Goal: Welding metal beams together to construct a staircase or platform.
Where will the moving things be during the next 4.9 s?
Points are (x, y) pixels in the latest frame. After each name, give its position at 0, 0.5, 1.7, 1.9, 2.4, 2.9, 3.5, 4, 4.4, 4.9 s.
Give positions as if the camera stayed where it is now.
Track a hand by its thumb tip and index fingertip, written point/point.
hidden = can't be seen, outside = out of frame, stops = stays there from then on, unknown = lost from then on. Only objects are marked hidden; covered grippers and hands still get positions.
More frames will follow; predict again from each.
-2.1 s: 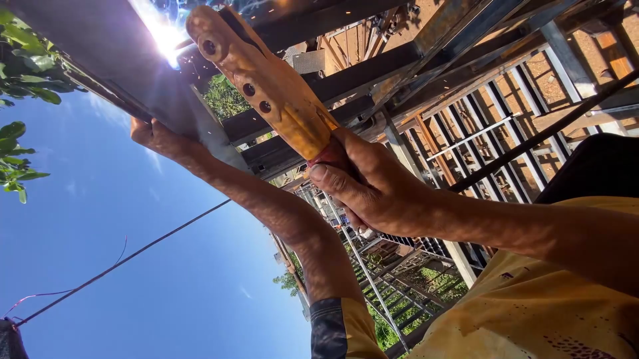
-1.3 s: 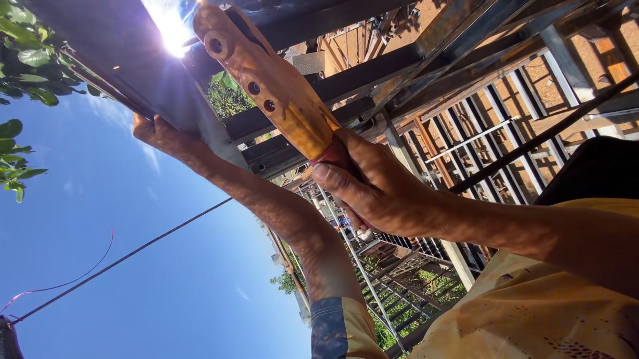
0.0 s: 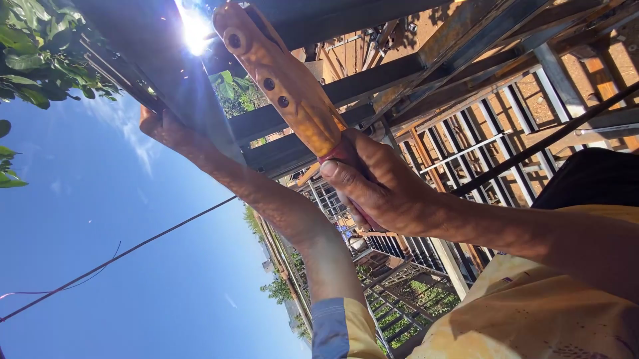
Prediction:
orange electrode holder with red handle: (298, 102) (303, 102) (323, 100) (314, 107) (317, 88) (618, 27) outside outside outside outside
bundle of welding rods: (135, 89) (134, 85) (147, 90) (145, 91) (136, 80) (158, 77) (173, 89) hidden hidden hidden
left hand: (170, 88)/(167, 75) (160, 85)/(164, 80) (164, 87)/(180, 109) (161, 83)/(171, 83) (159, 80)/(169, 83) (163, 62)/(180, 91) (170, 67)/(179, 84) (257, 43)/(258, 65) (349, 77)/(345, 93) (404, 155)/(401, 162)
right hand: (327, 172)/(319, 161) (337, 173)/(327, 168) (355, 169)/(346, 167) (346, 172)/(344, 171) (344, 156)/(342, 146) (605, 97)/(574, 99) outside outside outside outside

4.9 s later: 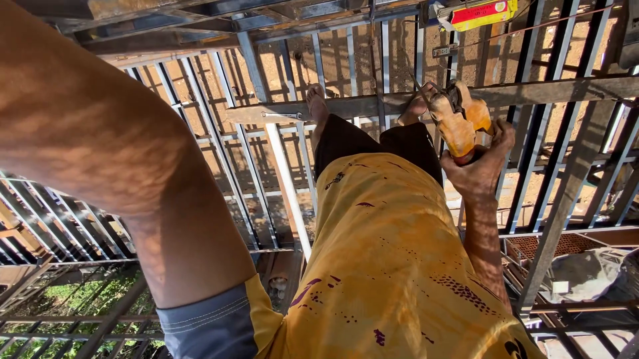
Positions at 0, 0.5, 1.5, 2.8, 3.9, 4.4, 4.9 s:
orange electrode holder with red handle: (460, 123) (433, 116) (417, 105) (439, 113) (419, 135) (419, 141) (418, 144)
bundle of welding rods: hidden hidden (339, 117) (340, 108) (278, 123) stops
left hand: (199, 75)/(193, 84) (215, 83)/(209, 91) (347, 118)/(342, 126) (344, 128)/(342, 127) (272, 107)/(286, 113) (281, 110)/(290, 113) (282, 109)/(290, 108)
right hand: (452, 148)/(495, 124) (429, 139)/(460, 107) (420, 127)/(448, 99) (434, 141)/(456, 109) (417, 132)/(441, 108) (413, 142)/(441, 112) (416, 147)/(443, 116)

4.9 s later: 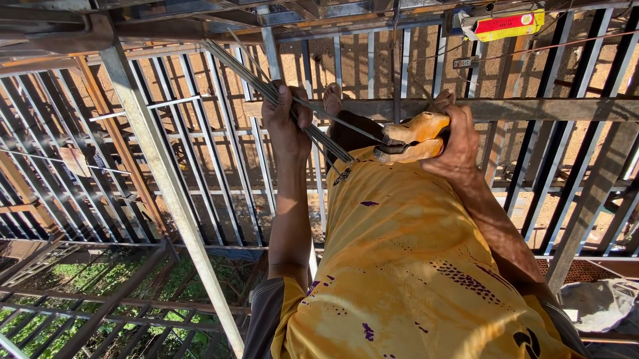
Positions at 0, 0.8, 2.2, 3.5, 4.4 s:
orange electrode holder with red handle: (417, 138) (442, 141) (449, 129) (443, 141) (439, 145)
bundle of welding rods: (280, 102) (288, 109) (261, 90) (293, 79) (251, 83)
single welding rod: (324, 115) (351, 121) (334, 99) (335, 92) (318, 98)
left hand: (282, 86)/(289, 87) (296, 99)/(304, 103) (289, 88)/(282, 79) (297, 57)/(302, 68) (280, 75)/(277, 63)
right hand: (415, 141)/(445, 109) (434, 126)/(461, 107) (432, 124)/(472, 99) (431, 148)/(475, 110) (429, 150)/(478, 111)

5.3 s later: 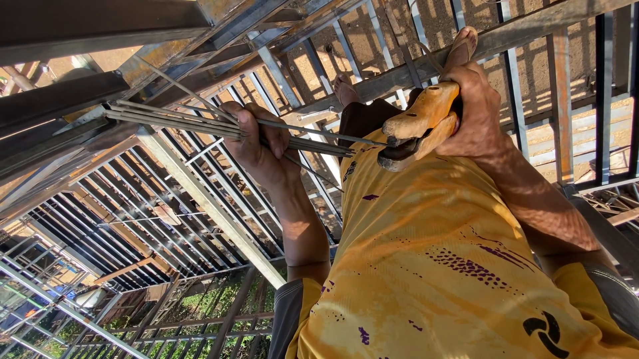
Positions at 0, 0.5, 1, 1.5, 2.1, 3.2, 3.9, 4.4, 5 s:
orange electrode holder with red handle: (425, 124) (426, 120) (426, 112) (471, 57) (456, 41) (436, 40) (370, 61) (345, 109) (305, 196)
bundle of welding rods: (230, 131) (250, 124) (252, 118) (291, 111) (415, 55) (448, 80) (486, 66) (592, 15) outside
single welding rod: (290, 127) (298, 119) (303, 112) outside outside outside outside (347, 39) (264, 117)
left hand: (245, 113)/(243, 113) (257, 112)/(255, 106) (255, 104)/(261, 96) (271, 88)/(284, 98) (418, 89)/(418, 93) (432, 81)/(430, 73) (377, 92)/(378, 73) (357, 139)/(338, 112) (330, 205)/(323, 196)
right hand: (413, 128)/(447, 78) (421, 128)/(449, 73) (432, 117)/(452, 68) (449, 91)/(473, 50) (460, 65)/(442, 69) (446, 62)/(429, 69) (485, 42)/(471, 59) outside outside

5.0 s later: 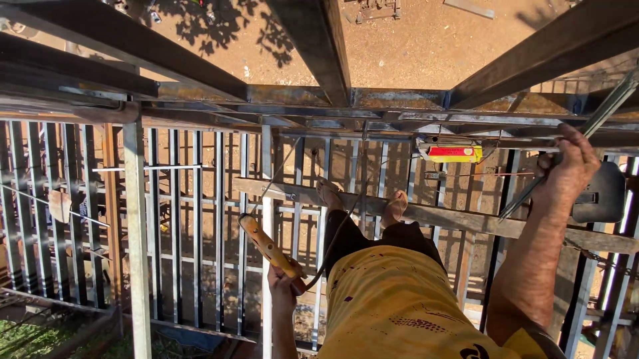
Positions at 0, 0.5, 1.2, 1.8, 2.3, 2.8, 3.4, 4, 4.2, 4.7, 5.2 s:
orange electrode holder with red handle: (273, 253) (271, 275) (292, 264) (273, 276) (271, 280) (277, 269) (283, 208) (270, 178) (265, 175) (279, 166) (280, 159)
bundle of welding rods: (571, 148) (513, 134) (494, 103) (501, 93) (493, 84) (484, 74) (490, 88) (495, 78) (490, 84) (477, 84) (476, 84)
single welding rod: (276, 175) (252, 211) (263, 178) (233, 215) (225, 230) (227, 198) (247, 97) (232, 82) (229, 78) (236, 56) (230, 44)
left hand: (292, 270)/(288, 260) (287, 290)/(292, 272) (301, 275)/(311, 262) (290, 279)/(297, 269) (286, 285)/(293, 270) (290, 272)/(298, 260) (293, 228)/(310, 211) (270, 212)/(290, 179) (262, 219)/(286, 177) (275, 202)/(300, 173) (282, 194)/(300, 168)
right hand: (563, 145)/(561, 127) (597, 80)/(592, 50) (547, 24)/(559, 23) outside unknown

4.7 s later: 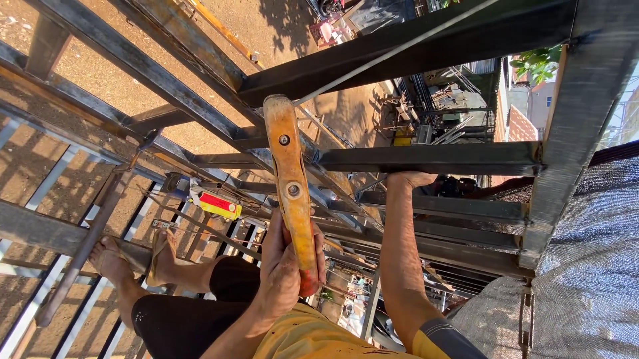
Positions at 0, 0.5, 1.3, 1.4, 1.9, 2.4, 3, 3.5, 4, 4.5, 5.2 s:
orange electrode holder with red handle: (294, 191) (301, 182) (310, 194) (309, 194) (294, 190) (317, 187) (321, 178) (310, 174) (318, 170) (304, 167) (309, 167)
single welding rod: (395, 51) (414, 41) (426, 54) (426, 54) (389, 52) (416, 52) (408, 55) (388, 54) (412, 53) (386, 54) (405, 53)
left hand: (293, 248)/(309, 212) (299, 237)/(315, 206) (313, 252)/(316, 217) (311, 247)/(318, 216) (297, 258)/(301, 210) (317, 241)/(319, 220) (313, 236)/(316, 207) (307, 236)/(311, 210) (309, 231)/(316, 195) (301, 227)/(311, 202) (299, 231)/(315, 203)

